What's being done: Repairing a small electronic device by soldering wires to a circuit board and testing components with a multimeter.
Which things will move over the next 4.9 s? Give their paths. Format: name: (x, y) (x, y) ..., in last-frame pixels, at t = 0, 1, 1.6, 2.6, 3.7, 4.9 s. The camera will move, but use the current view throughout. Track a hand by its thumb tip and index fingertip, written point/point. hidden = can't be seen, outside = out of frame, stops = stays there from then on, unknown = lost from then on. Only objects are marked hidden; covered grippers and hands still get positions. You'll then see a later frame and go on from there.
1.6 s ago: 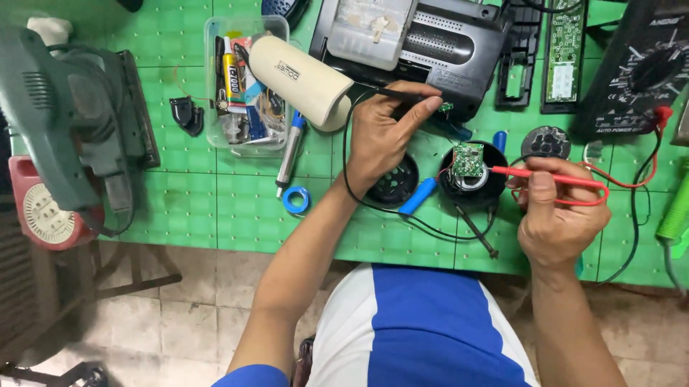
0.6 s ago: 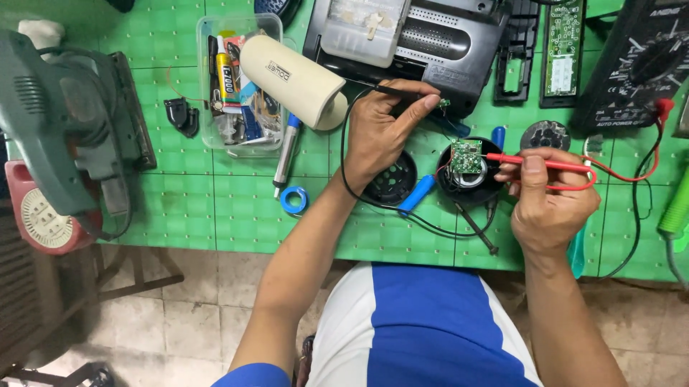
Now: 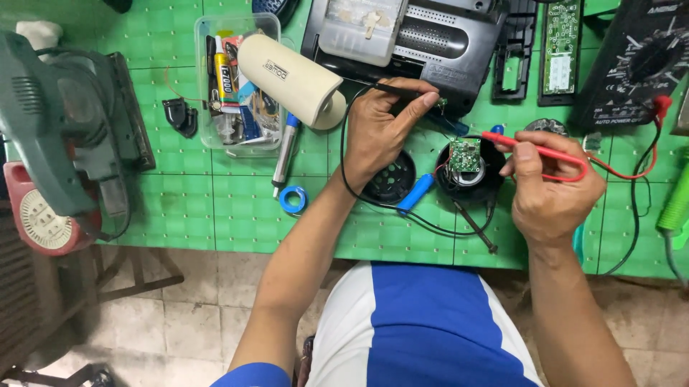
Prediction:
red multimeter probe: (530, 148) (477, 133) (539, 158) (526, 167) (507, 167) (508, 166)
right hand: (521, 140)/(521, 136) (467, 126)/(467, 112) (537, 150)/(532, 139) (523, 161)/(518, 154) (501, 160)/(499, 151) (501, 159)/(499, 150)

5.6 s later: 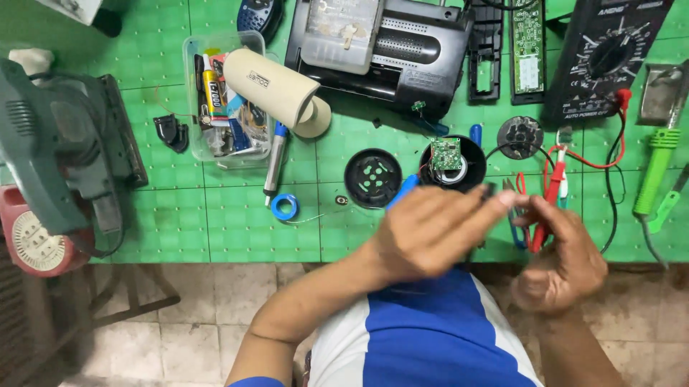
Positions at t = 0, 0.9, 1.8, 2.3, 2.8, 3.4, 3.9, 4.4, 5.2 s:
red multimeter probe: (549, 202) (631, 144) (524, 138) (509, 128) stops
black multimeter probe: (490, 193) (615, 149) (516, 147) (517, 156) stops
left hand: (487, 218)/(505, 195) (398, 260)/(409, 245) (359, 240)/(364, 232) (360, 238)/(363, 228) (362, 236)/(367, 225) (360, 236)/(365, 224) (359, 238)/(358, 228) (339, 211)/(341, 201) (358, 191)/(363, 180)
right hand: (532, 273)/(538, 201) (611, 151)/(622, 132) (522, 174)/(528, 136) (607, 62)/(631, 56) (614, 64)/(629, 54) (613, 68)/(640, 50) (516, 163)/(518, 148) (488, 148)/(482, 140) (473, 160)/(465, 130)

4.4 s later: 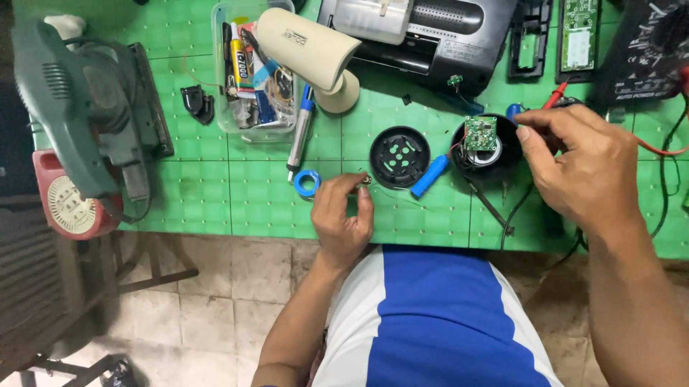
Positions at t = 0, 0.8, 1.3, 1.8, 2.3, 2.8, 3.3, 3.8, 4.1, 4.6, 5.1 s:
square green circuit board with yellow back: (480, 133) (480, 133) (480, 133) (478, 133) (480, 136) (480, 143) (468, 160) (444, 181) (436, 186) (438, 195) (442, 200)
left hand: (362, 187)/(364, 178) (384, 166)/(389, 155) (358, 158)/(367, 148) (353, 161)/(361, 151) (377, 158)/(385, 149) (437, 175)/(448, 158) (458, 198)/(460, 164) (449, 209)/(444, 181) (435, 203)/(437, 187) (436, 212)/(437, 193) (444, 222)/(443, 200)
right hand: (525, 127)/(519, 119) (508, 140)/(501, 108) (494, 155)/(484, 111) (494, 153)/(481, 110) (494, 157)/(484, 113) (488, 159)/(482, 124) (480, 168)/(472, 144) (451, 201)/(449, 191) (446, 208)/(444, 203) (441, 208)/(452, 198) (441, 206)/(454, 201)

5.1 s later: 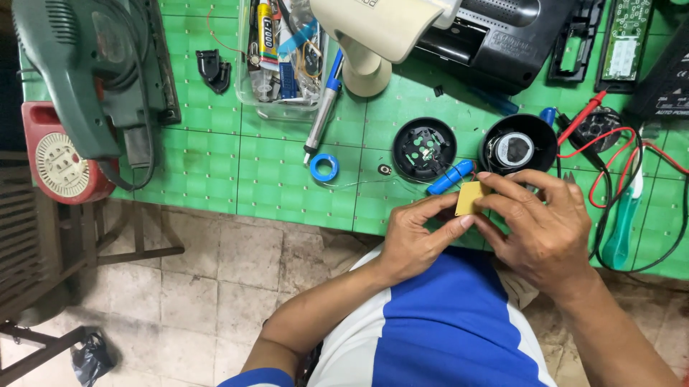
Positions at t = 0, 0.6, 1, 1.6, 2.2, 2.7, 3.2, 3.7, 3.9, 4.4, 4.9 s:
square green circuit board with yellow back: (470, 199) (480, 202) (479, 203) (487, 193) (509, 162) (506, 148) (487, 130) (475, 136) (473, 136) (474, 136) (465, 140)
tiny green wired circuit board: hidden (434, 158) (433, 162) (439, 149) (445, 132) hidden hidden hidden hidden hidden hidden
left hand: (470, 222)/(470, 199) (416, 168)/(433, 156) (417, 172)/(430, 158) (419, 160)/(433, 148) (406, 152)/(387, 135) (397, 141)/(402, 126) (406, 131)/(414, 118) (408, 157)/(422, 148) (415, 165)/(426, 158) (429, 176)/(438, 170) (423, 182)/(432, 178)
right hand: (471, 205)/(485, 201) (478, 208)/(490, 202) (477, 209)/(490, 203) (482, 208)/(502, 188) (513, 185)/(518, 153) (521, 146)/(517, 140) (496, 121)/(494, 120) (477, 125)/(470, 118) (474, 126)/(465, 122) (474, 126)/(469, 124) (465, 130)/(458, 126)

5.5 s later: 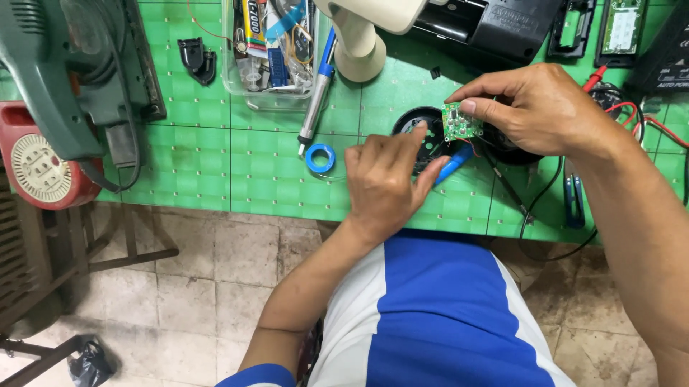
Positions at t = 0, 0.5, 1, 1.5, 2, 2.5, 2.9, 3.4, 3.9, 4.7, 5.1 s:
square green circuit board with yellow back: (461, 120) (464, 119) (464, 119) (459, 116) (463, 118) (451, 127) (448, 133) (447, 137) (444, 137) (455, 124) (455, 124)
round black perforated cover: (422, 137) (422, 137) (422, 137) (422, 137) (424, 139) (420, 152) (427, 160) (427, 161) (432, 163) (432, 158) (436, 158)
left hand: (447, 156)/(424, 129) (449, 150)/(442, 135) (423, 144)/(415, 118) (388, 169)/(395, 119) (400, 176)/(401, 150) (394, 176)/(395, 159) (393, 177)/(399, 159) (415, 178)/(421, 160) (425, 175)/(419, 172) (421, 168)/(412, 174) (423, 172)/(413, 174)
right hand: (463, 103)/(453, 105) (463, 101)/(454, 103) (465, 101)/(454, 106) (464, 100)/(455, 103) (465, 101)/(453, 101) (456, 111)/(441, 108) (449, 118)/(437, 113) (449, 121)/(440, 118) (446, 117)/(438, 115) (476, 103)/(477, 76) (434, 198)/(438, 188)

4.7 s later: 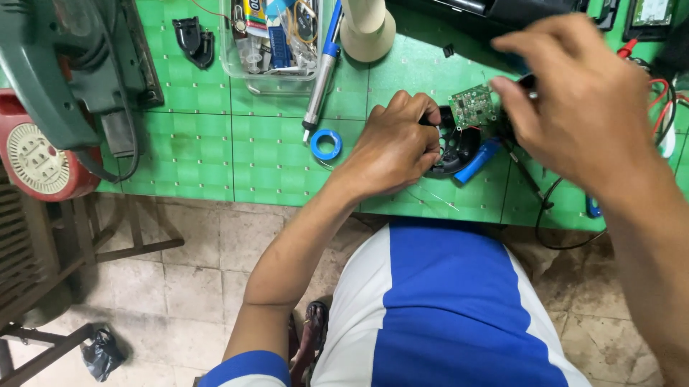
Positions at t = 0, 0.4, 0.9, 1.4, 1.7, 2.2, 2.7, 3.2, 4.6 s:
tiny green wired circuit board: hidden hidden (449, 167) (445, 168) (444, 167) (443, 165) (445, 151) (446, 134) hidden
left hand: (435, 154)/(425, 161) (437, 158)/(426, 160) (435, 159)/(432, 160) (436, 159)/(430, 163) (434, 163)/(430, 164) (432, 166)/(432, 165) (424, 176)/(446, 133) (435, 185)/(416, 101) (432, 159)/(436, 114)
right hand: (497, 82)/(500, 51) (450, 185)/(454, 175) (453, 177)/(455, 167) (456, 171)/(453, 169) (456, 171)/(454, 168) (456, 169)/(451, 169) (453, 172)/(449, 167) (459, 137)/(462, 132) (463, 136)/(464, 142)

